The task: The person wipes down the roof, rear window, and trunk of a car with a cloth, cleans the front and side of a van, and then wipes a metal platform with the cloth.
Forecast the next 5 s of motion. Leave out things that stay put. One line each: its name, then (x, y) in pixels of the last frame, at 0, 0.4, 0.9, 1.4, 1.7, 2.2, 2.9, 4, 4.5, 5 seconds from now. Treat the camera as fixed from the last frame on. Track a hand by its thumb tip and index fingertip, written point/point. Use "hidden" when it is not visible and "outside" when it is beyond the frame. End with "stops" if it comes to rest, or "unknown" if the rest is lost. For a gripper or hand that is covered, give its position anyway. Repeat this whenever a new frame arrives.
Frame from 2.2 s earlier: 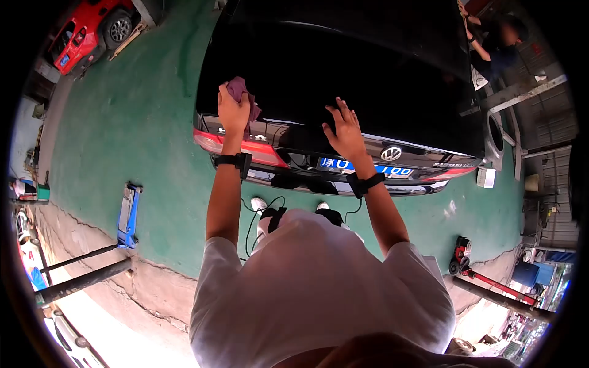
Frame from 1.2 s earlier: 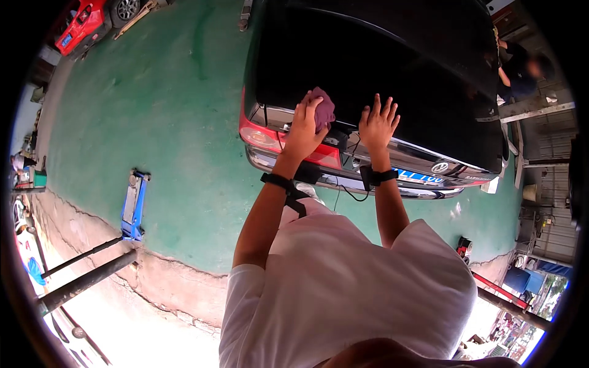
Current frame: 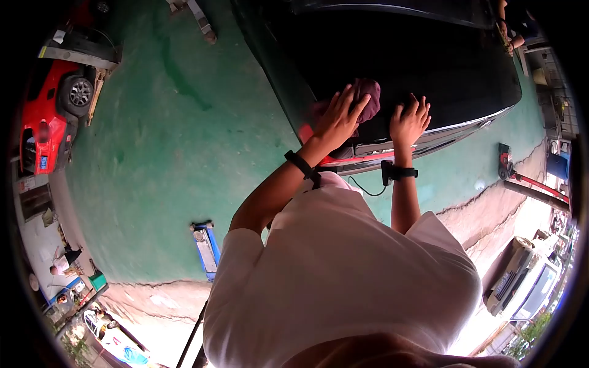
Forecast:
purple cleaning cloth: (359, 101) (367, 52) (303, 31) (332, 65) (309, 23) (369, 121) (333, 35) (233, 37) (180, 71) (207, 39)
left hand: (357, 123)/(369, 95) (362, 58)/(358, 42) (306, 40)/(296, 29) (294, 77)/(307, 56) (285, 53)/(298, 17) (286, 62)/(300, 20) (286, 63)/(301, 21) (234, 59)/(230, 26) (163, 88)/(161, 82) (192, 48)/(194, 45)
right hand: (403, 104)/(413, 94) (404, 105)/(415, 95) (404, 107)/(416, 96) (296, 67)/(320, 53) (286, 37)/(299, 17) (363, 113)/(389, 121) (320, 48)/(335, 25) (231, 47)/(235, 20) (207, 68)/(207, 57) (210, 32)/(213, 35)

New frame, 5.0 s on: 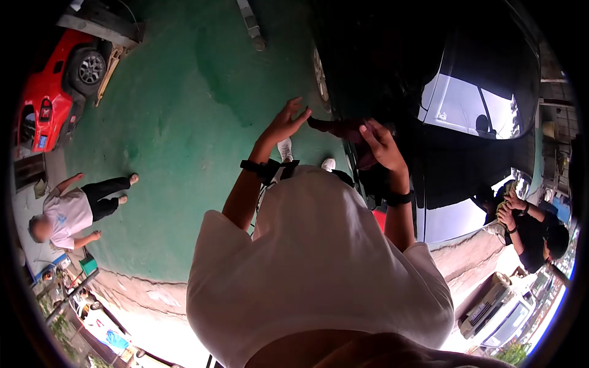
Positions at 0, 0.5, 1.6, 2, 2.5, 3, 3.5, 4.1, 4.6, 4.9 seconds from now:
purple cleaning cloth: (352, 133) (390, 122) (400, 168) (392, 159) (432, 165) (396, 228) (403, 229) (421, 255) (426, 245) (423, 280)
left hand: (309, 113)/(300, 99) (371, 122)/(371, 121) (422, 107)/(439, 104) (420, 108)/(438, 106) (405, 135)/(432, 135) (416, 173)/(434, 164) unknown
right hand: (361, 130)/(358, 129) (404, 130)/(411, 117) (399, 172)/(405, 176) (391, 161)/(397, 166) (415, 170)/(434, 172) (381, 228)/(393, 238) (391, 231)/(402, 239) (413, 260)/(428, 259) (421, 251)/(429, 246) (417, 288)/(423, 280)

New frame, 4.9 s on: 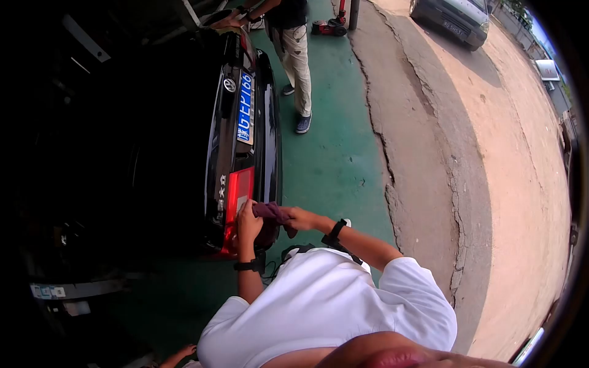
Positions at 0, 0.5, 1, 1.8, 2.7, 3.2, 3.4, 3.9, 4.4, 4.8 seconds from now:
purple cleaning cloth: (273, 213) (390, 162) (428, 107) (489, 77) (476, 42) (467, 24) (463, 14) (454, 9) (468, 17) (476, 18)
left hand: (260, 214)/(255, 204) (358, 154)/(357, 148) (403, 100)/(406, 100) (480, 67)/(478, 64) (478, 39)/(477, 36) (467, 22)/(466, 22) (462, 13)/(461, 12) (455, 10)/(454, 8) (457, 13)/(457, 14) (473, 17)/(472, 17)
right hand: (285, 222)/(273, 213) (407, 165)/(403, 159) (447, 96)/(442, 101) (497, 83)/(494, 84) (470, 50)/(470, 44) (462, 29)/(464, 27) (459, 18)/(459, 15) (452, 9)/(451, 6) (467, 15)/(468, 14) (476, 15)/(477, 15)

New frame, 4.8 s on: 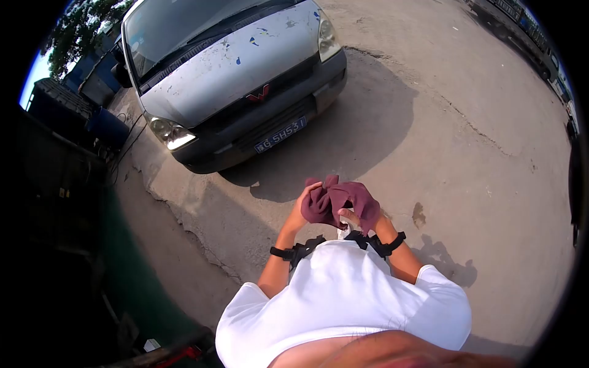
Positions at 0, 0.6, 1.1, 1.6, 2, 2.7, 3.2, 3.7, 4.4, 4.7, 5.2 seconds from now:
purple cleaning cloth: (339, 201) (374, 84) (377, 48) (341, 34) (314, 25) (320, 4) (322, 16) outside outside outside outside
left hand: (320, 202)/(315, 181) (357, 71)/(354, 67) (366, 50)/(366, 50) (320, 32)/(318, 34) (315, 21)/(304, 20) (323, 3)/outside (316, 13)/(313, 15) outside outside outside outside
right hand: (335, 213)/(336, 192) (386, 96)/(387, 91) (378, 52)/(378, 49) (369, 22)/(363, 17) (360, 21)/(351, 18) (342, 14)/(336, 14) (338, 10)/(335, 12) (336, 10)/(329, 12) outside outside outside

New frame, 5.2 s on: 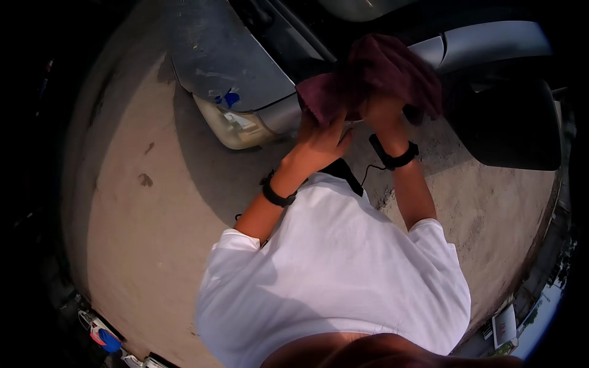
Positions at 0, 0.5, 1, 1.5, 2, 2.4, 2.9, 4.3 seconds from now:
purple cleaning cloth: (371, 81) (324, 125) (337, 125) (344, 106) (284, 118) (281, 131) (221, 125) (198, 50)
left hand: (350, 132)/(345, 97) (327, 167)/(316, 153) (320, 157)/(292, 136) (314, 140)/(295, 116) (248, 150)/(243, 139) (252, 172)/(249, 161) (196, 172)/(191, 161) (186, 79)/(185, 49)
right hand: (356, 82)/(359, 64) (304, 147)/(298, 138) (348, 145)/(346, 130) (341, 115)/(345, 95) (269, 128)/(269, 107) (266, 138)/(271, 116) (220, 131)/(225, 112) (195, 39)/(208, 28)

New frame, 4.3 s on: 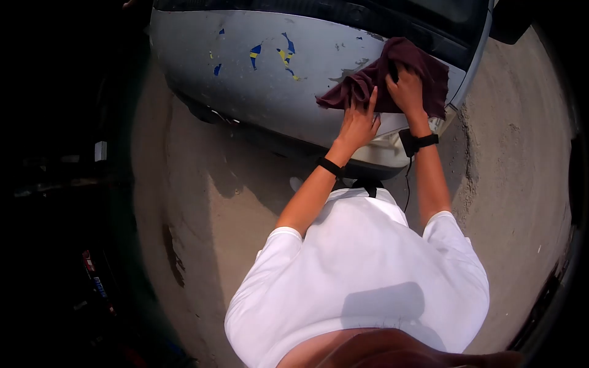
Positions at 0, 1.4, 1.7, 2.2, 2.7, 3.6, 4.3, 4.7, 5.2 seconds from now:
purple cleaning cloth: (394, 81) (272, 51) (252, 87) (252, 113) (224, 48) (174, 55) (143, 116) (97, 149) (84, 156)
left hand: (379, 118)/(375, 87) (245, 153)/(245, 139) (237, 154)/(237, 145) (234, 155)/(234, 147) (200, 101)/(198, 85) (166, 119)/(169, 115) (121, 162)/(122, 160) (101, 152)/(100, 154) (86, 163)/(87, 166)
right hand: (386, 72)/(392, 58) (265, 34)/(276, 19) (232, 96)/(236, 88) (244, 126)/(237, 117) (218, 40)/(229, 25) (173, 53)/(173, 43) (143, 111)/(141, 109) (94, 147)/(95, 146) (82, 150)/(81, 149)

